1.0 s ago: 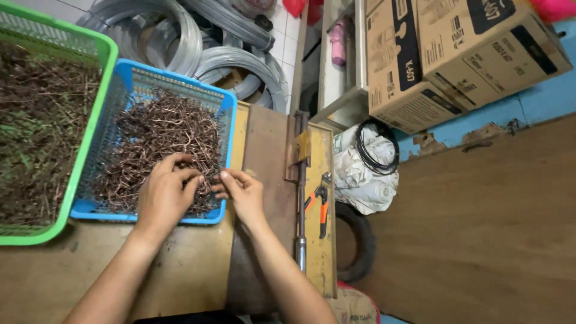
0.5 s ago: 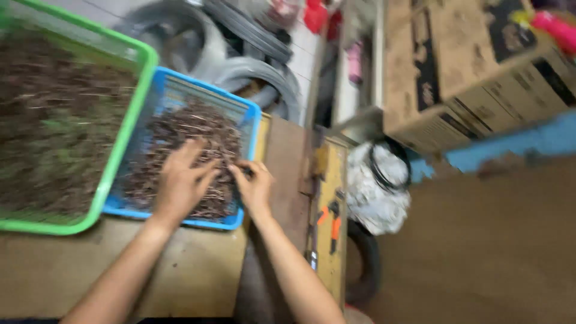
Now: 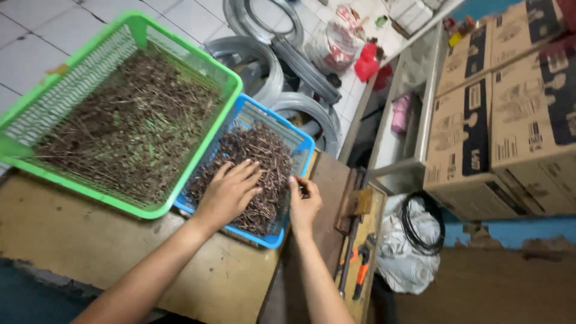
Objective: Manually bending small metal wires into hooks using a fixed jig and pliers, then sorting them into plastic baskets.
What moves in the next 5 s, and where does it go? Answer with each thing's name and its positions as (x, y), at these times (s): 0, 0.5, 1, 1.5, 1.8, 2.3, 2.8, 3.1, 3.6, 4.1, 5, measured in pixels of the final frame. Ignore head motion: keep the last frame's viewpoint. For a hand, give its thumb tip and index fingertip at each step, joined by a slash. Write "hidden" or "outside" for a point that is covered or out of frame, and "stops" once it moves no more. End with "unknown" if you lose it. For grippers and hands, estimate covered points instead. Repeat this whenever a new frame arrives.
small copper wire pieces: hidden hidden hidden (193, 147) (272, 178) (333, 219) (350, 213) (352, 203) (349, 203) (348, 205) (359, 206)
metal lever handle of bending jig: (348, 254) (348, 254) (348, 254) (348, 254) (348, 254) (348, 254) (348, 254) (353, 268) (366, 273) (398, 270) (373, 264)
left hand: (260, 189)/(265, 172) (132, 146)/(131, 142) (131, 149)/(129, 144) (178, 146)/(176, 133) (258, 180)/(265, 175) (329, 219)/(332, 216) (342, 210)/(344, 208) (341, 199)/(340, 197) (340, 198)/(337, 197) (338, 202)/(333, 200) (356, 204)/(355, 204)
right hand: (291, 179)/(296, 178) (152, 145)/(160, 141) (138, 152)/(151, 153) (204, 143)/(205, 141) (268, 183)/(270, 180) (338, 219)/(340, 212) (366, 240)/(368, 239) (341, 284)/(349, 292) (357, 285)/(367, 297) (387, 277)/(398, 287) (360, 282)/(373, 295)

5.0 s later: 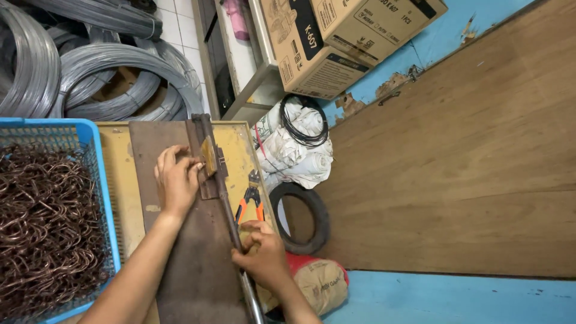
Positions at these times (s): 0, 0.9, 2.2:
metal lever handle of bending jig: (233, 229) (229, 230) (222, 219)
right hand: (234, 252)/(250, 257) (236, 213)/(206, 252) (224, 216)/(215, 255)

